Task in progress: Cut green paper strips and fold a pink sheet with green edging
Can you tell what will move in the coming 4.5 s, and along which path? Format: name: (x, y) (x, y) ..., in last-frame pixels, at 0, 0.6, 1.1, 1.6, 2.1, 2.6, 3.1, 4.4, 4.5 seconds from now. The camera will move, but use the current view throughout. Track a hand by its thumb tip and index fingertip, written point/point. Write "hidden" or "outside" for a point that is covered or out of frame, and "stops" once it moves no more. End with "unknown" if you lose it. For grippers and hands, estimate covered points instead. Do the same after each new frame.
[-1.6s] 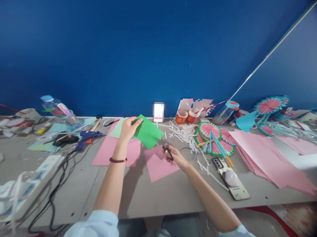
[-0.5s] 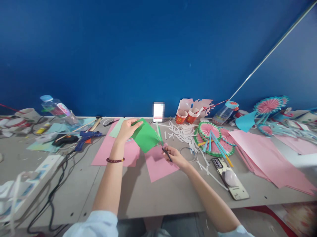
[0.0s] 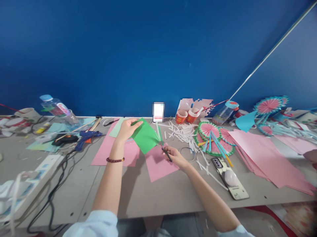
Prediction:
green paper sheet: (145, 136) (145, 136) (144, 136) (144, 137) (144, 137) (144, 137) (144, 137) (147, 134) (150, 132)
left hand: (143, 122)/(142, 123) (143, 122)/(142, 122) (143, 122)/(142, 122) (142, 121)/(141, 122) (142, 122)/(141, 122) (142, 122)/(141, 122) (142, 121)/(141, 122) (140, 118)/(141, 118) (140, 116)/(146, 119)

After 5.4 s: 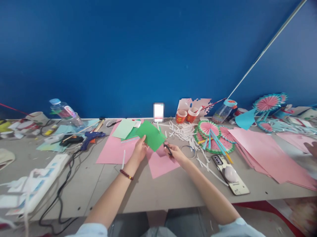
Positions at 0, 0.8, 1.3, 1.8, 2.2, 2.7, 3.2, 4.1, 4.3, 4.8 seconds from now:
left hand: (147, 135)/(150, 135) (152, 140)/(149, 137) stops

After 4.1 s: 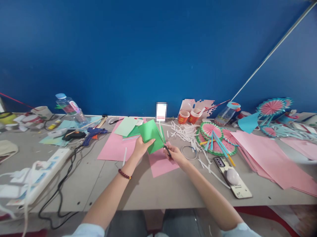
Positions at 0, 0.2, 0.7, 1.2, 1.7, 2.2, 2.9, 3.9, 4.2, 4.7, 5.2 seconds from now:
green paper sheet: (152, 136) (151, 136) (151, 137) (152, 137) (154, 139) (156, 140) stops
left hand: (156, 139)/(152, 136) (156, 139)/(152, 136) (156, 139)/(152, 136) (156, 139)/(152, 136) (159, 142)/(155, 137) (160, 143)/(157, 139) stops

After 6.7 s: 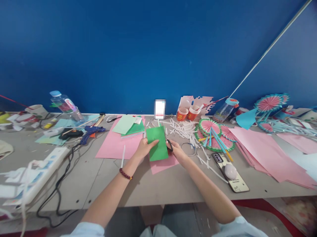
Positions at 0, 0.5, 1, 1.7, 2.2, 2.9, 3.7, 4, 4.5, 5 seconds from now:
green paper sheet: (158, 144) (159, 144) (159, 145) (158, 144) (126, 128) stops
black-handled scissors: (168, 144) (169, 144) (169, 144) (168, 142) (174, 138) (176, 140) stops
green paper strip: hidden hidden hidden hidden (156, 147) (157, 146) (159, 143) (159, 143) (159, 143) (157, 141)
left hand: (160, 141)/(159, 140) (161, 142)/(160, 142) (161, 142)/(160, 142) (160, 141)/(159, 142) (124, 130)/(125, 131) (157, 145)/(155, 143) (154, 146)/(155, 149) (157, 146)/(157, 146) (153, 144)/(157, 145) (153, 143)/(156, 144)
right hand: (166, 142)/(166, 147) (166, 142)/(165, 146) (166, 142)/(165, 145) (166, 141)/(167, 146) (171, 137)/(172, 141) (175, 140)/(178, 141) (176, 143)/(178, 141) (175, 143)/(175, 141) (166, 145)/(162, 145) (161, 140)/(158, 141)

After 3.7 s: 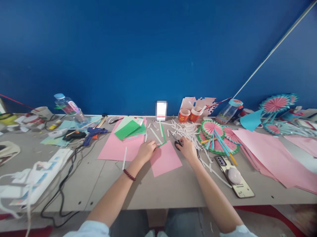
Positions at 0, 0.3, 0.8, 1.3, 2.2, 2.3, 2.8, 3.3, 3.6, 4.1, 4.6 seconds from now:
green paper strip: (160, 145) (160, 145) (160, 145) (158, 143) (156, 135) (155, 135) (150, 137) stops
pale green paper strip: (156, 136) (156, 136) (156, 136) (156, 136) (160, 132) (159, 134) (159, 144) (158, 146) (158, 147) (158, 148) (157, 143)
left hand: (156, 148)/(157, 151) (158, 148)/(159, 148) (155, 146)/(159, 147) (155, 145)/(158, 146) (155, 143)/(156, 135) (157, 143)/(157, 133) (161, 146)/(162, 147) (161, 150)/(163, 151) (161, 153)/(163, 154) (161, 148)/(163, 150) (159, 142)/(159, 147)
right hand: (178, 144)/(180, 143) (177, 145)/(177, 143) (167, 147)/(164, 147) (163, 142)/(160, 143) (166, 139)/(163, 134) (165, 141)/(161, 133) (166, 145)/(161, 138) (168, 147)/(164, 144) (169, 142)/(166, 140) (186, 144)/(182, 143) (192, 156)/(191, 157)

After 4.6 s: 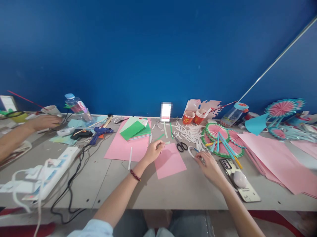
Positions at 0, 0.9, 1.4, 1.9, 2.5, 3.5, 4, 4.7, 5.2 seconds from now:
pale green paper strip: (163, 144) (156, 140) (165, 151) (164, 148) (152, 140) (155, 142) (159, 140) (162, 141) (166, 143)
thin roll of white tape: (195, 153) (173, 141) (172, 144) (169, 146) (165, 146) (168, 147) (171, 146) (171, 152) (170, 150)
left hand: (164, 143)/(164, 148) (165, 145)/(163, 145) (167, 149)/(170, 145) (166, 147)/(168, 147) (161, 140)/(163, 142) (158, 137)/(163, 142) (160, 138)/(158, 140) (159, 138)/(158, 137) (165, 143)/(166, 144)
right hand: (196, 158)/(196, 159) (168, 148)/(165, 146) (167, 153)/(164, 143) (169, 149)/(166, 144) (170, 144)/(170, 147) (166, 150)/(170, 144) (167, 148)/(172, 142) (170, 145)/(170, 147) (170, 146)/(170, 148)

